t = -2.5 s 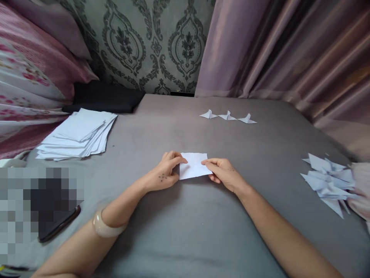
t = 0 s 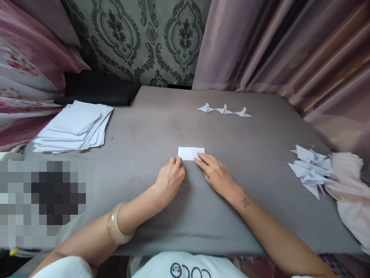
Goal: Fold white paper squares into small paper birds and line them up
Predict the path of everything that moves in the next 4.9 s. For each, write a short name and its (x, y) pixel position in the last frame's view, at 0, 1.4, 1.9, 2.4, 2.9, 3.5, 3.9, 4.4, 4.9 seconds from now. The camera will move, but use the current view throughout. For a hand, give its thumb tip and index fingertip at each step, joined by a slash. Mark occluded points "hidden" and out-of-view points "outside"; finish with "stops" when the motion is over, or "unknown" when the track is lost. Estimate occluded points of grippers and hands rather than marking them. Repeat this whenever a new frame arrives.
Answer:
left hand: (176, 172)/(180, 173) (188, 147)/(188, 154) (184, 166)/(193, 163) (191, 156)/(189, 160) (191, 156)/(187, 161) (190, 156)/(190, 158) (191, 166)/(194, 159) (191, 167)/(191, 165) (191, 163)/(190, 165)
right hand: (205, 166)/(193, 160) (202, 159)/(196, 151) (202, 165)/(198, 163) (200, 157)/(202, 161) (198, 157)/(202, 160) (199, 157)/(203, 157) (197, 158)/(194, 159) (201, 159)/(198, 160) (203, 162)/(196, 157)

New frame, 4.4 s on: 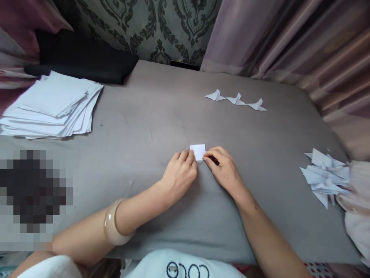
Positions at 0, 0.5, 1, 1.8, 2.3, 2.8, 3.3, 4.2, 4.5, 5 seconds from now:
left hand: (194, 166)/(194, 163) (195, 162)/(193, 162) (192, 159)/(190, 160) (192, 159)/(191, 159) (190, 154)/(189, 157) (191, 154)/(188, 157) (191, 155)/(186, 156) (193, 153)/(188, 154) (192, 153)/(191, 152) (185, 160)/(187, 161)
right hand: (206, 157)/(203, 158) (208, 161)/(201, 155) (203, 162)/(199, 162) (205, 161)/(203, 161) (204, 156)/(204, 159) (203, 154)/(206, 158) (202, 154)/(206, 158) (205, 155)/(208, 157) (211, 158)/(212, 156) (201, 156)/(201, 153)

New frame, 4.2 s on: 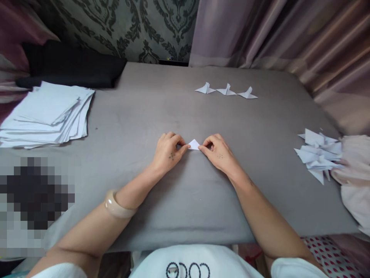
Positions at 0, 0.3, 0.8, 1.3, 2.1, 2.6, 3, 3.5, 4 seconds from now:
white origami paper square: (194, 145) (195, 146) (192, 145) (192, 145) (195, 143) (195, 144) (191, 146) (195, 151) (195, 154)
left hand: (188, 145)/(183, 147) (188, 145)/(187, 145) (181, 152)/(183, 154) (180, 159)/(181, 160) (187, 144)/(187, 140) (194, 142)/(192, 140) (192, 145)/(189, 135) (192, 144)/(192, 138) (194, 149)/(196, 145)
right hand: (200, 146)/(204, 148) (207, 148)/(208, 146) (196, 148)/(196, 145) (194, 149)/(197, 143) (203, 147)/(198, 147) (204, 149)/(195, 147) (200, 152)/(197, 150) (200, 151)/(198, 141) (202, 148)/(200, 148)

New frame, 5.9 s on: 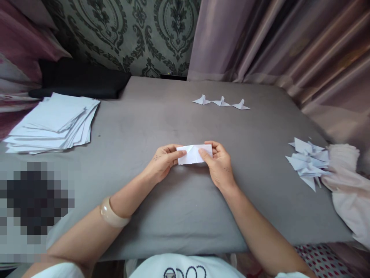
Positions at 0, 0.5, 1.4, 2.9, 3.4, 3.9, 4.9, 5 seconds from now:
white origami paper square: (194, 154) (191, 155) (190, 161) (185, 150) (186, 148) (187, 145) stops
left hand: (189, 152)/(187, 151) (189, 152)/(189, 155) (186, 144)/(187, 154) (174, 149)/(181, 143) (188, 163)/(188, 161) (191, 154)/(188, 157) stops
right hand: (200, 150)/(205, 144) (203, 153)/(209, 138) (200, 157)/(194, 156) (202, 153)/(195, 152) (205, 159)/(195, 156) (201, 156)/(199, 158) stops

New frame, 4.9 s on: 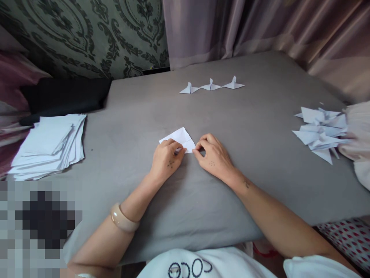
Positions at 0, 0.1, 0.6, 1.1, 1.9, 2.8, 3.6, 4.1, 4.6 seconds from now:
left hand: (184, 149)/(183, 151) (184, 149)/(183, 151) (185, 149)/(183, 151) (186, 152)/(181, 151) (179, 149)/(175, 142) (181, 160)/(189, 155) (190, 163)/(196, 154) (194, 163)/(200, 152) (179, 150)/(183, 149)
right hand: (197, 150)/(197, 152) (196, 149)/(197, 152) (197, 150)/(198, 151) (198, 157)/(185, 156) (198, 158)/(185, 156) (198, 150)/(199, 154) (199, 149)/(200, 153) (201, 145)/(200, 150) (193, 150)/(194, 149)

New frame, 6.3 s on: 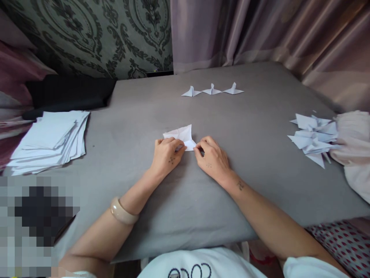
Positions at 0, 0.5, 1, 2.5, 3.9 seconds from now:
left hand: (184, 146)/(183, 147) (185, 146)/(184, 148) (183, 147)/(182, 140) (184, 154)/(189, 153) (192, 160)/(197, 151)
right hand: (197, 148)/(196, 150) (199, 149)/(199, 150) (198, 153)/(189, 155) (201, 149)/(197, 149) (203, 144)/(202, 140)

